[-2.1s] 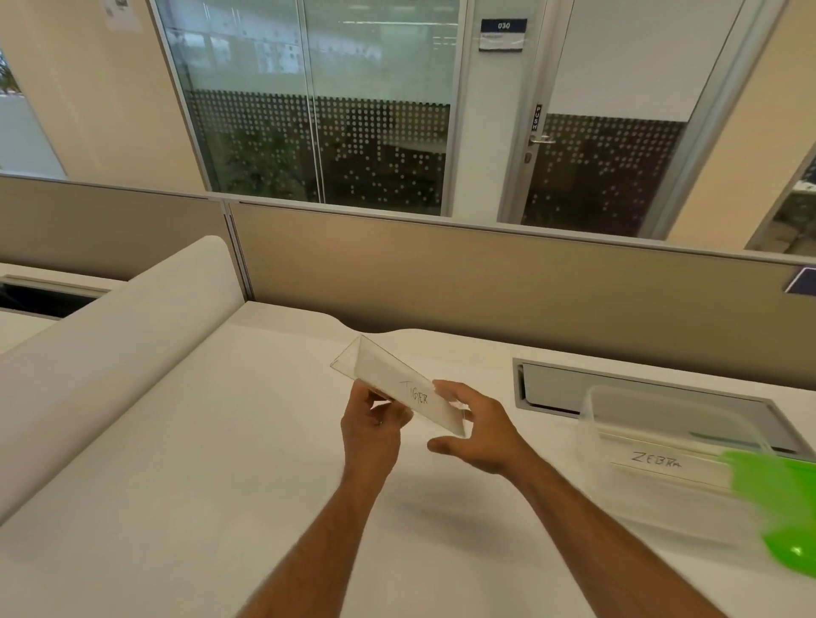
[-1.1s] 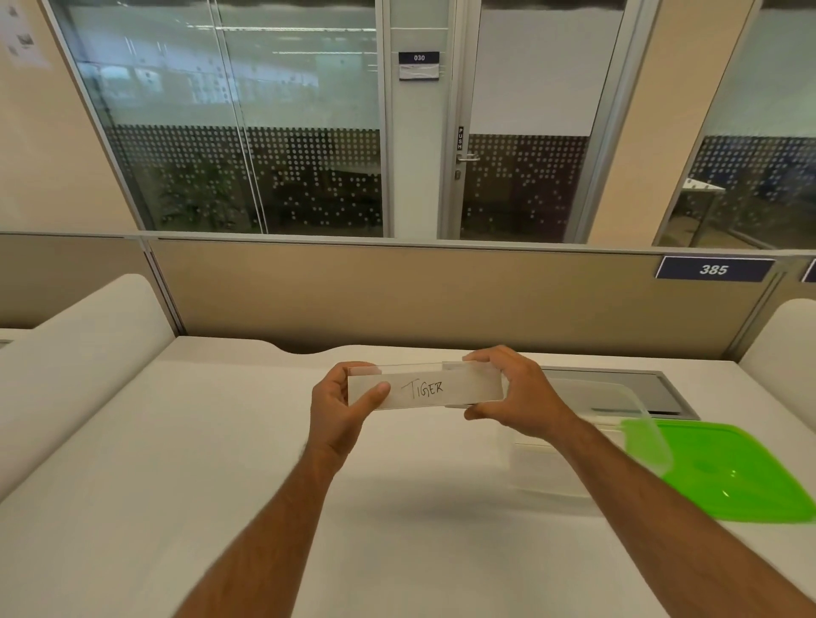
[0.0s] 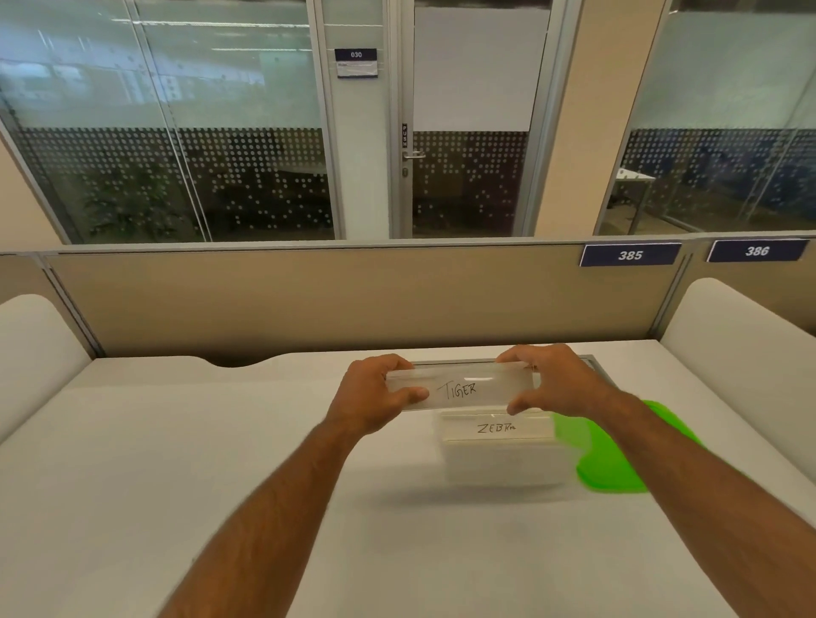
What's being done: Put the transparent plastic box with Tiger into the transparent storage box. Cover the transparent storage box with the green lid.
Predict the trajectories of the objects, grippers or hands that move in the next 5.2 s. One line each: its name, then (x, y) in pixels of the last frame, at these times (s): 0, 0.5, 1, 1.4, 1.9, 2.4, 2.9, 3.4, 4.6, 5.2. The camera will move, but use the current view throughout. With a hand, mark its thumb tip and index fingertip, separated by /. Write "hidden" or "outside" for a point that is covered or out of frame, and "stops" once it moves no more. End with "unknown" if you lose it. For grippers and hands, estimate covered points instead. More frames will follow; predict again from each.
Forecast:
transparent plastic box labeled Tiger: (462, 386) (505, 409) (503, 415) (500, 424) (502, 425) stops
green plastic lid: (625, 449) (625, 449) (625, 449) (625, 449) (625, 449) (625, 449) (625, 449) (625, 449) (654, 444) (652, 370)
left hand: (425, 394)/(414, 377) (469, 409)/(461, 387) (468, 417)/(463, 395) (466, 428)/(462, 406) (468, 428)/(466, 407) (530, 388)/(492, 345) (630, 423)/(577, 361) (696, 436)/(620, 392) (668, 444)/(602, 434) (658, 338)/(658, 354)
right hand: (509, 415)/(500, 369) (544, 413)/(534, 385) (542, 418)/(534, 400) (543, 423)/(532, 406) (541, 420)/(531, 404) (537, 390)/(545, 348) (637, 404)/(649, 358) (686, 431)/(706, 405) (752, 458)/(746, 441) (742, 343)/(728, 333)

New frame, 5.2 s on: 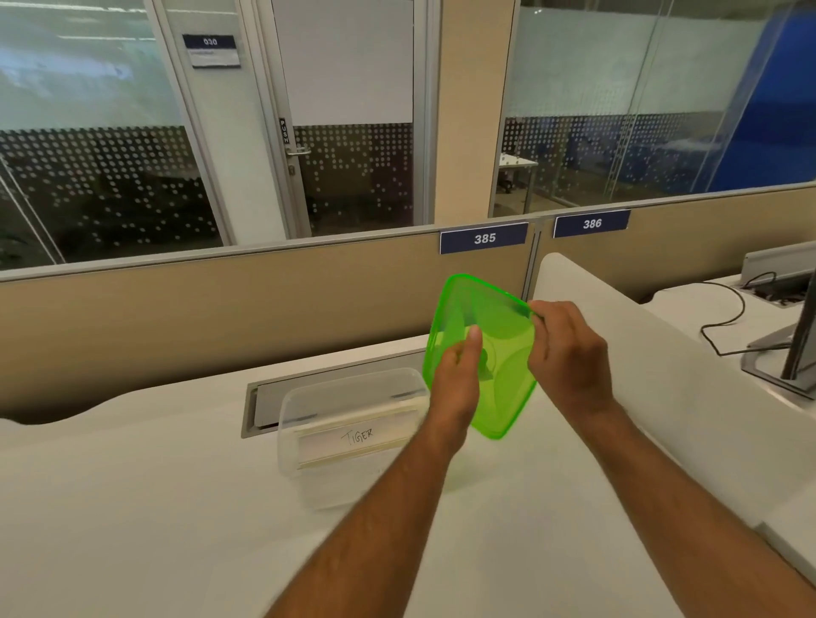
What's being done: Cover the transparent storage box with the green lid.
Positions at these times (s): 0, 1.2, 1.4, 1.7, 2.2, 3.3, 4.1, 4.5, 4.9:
green plastic lid: (482, 354) (375, 383) (365, 390) (362, 403) (360, 417) stops
left hand: (472, 323)/(483, 338) (300, 378)/(302, 355) (293, 375)/(287, 373) (298, 381)/(286, 390) (300, 397)/(282, 404) (305, 399)/(282, 397) (303, 368)/(288, 397) (302, 371)/(288, 400) (294, 379)/(284, 407)
right hand: (541, 318)/(532, 310) (428, 371)/(433, 361) (419, 374)/(426, 365) (413, 387)/(421, 381) (409, 399)/(418, 397) (416, 378)/(419, 392) stops

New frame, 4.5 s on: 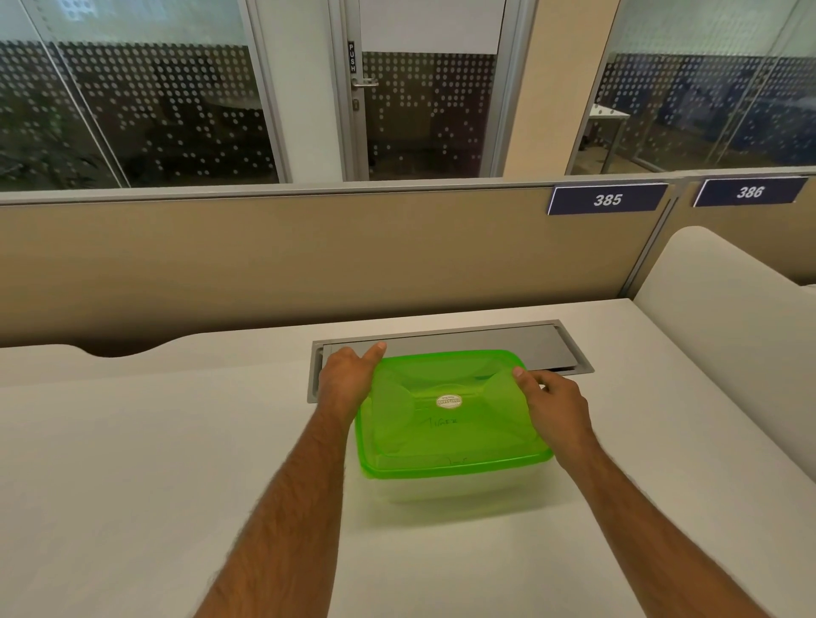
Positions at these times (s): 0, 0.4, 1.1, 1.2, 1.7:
left hand: (380, 340)/(362, 370) (374, 349)/(358, 377) (362, 390)/(352, 408) (363, 390)/(353, 409) (364, 385)/(353, 401)
right hand: (520, 366)/(519, 379) (521, 366)/(521, 378) (522, 364)/(526, 395) stops

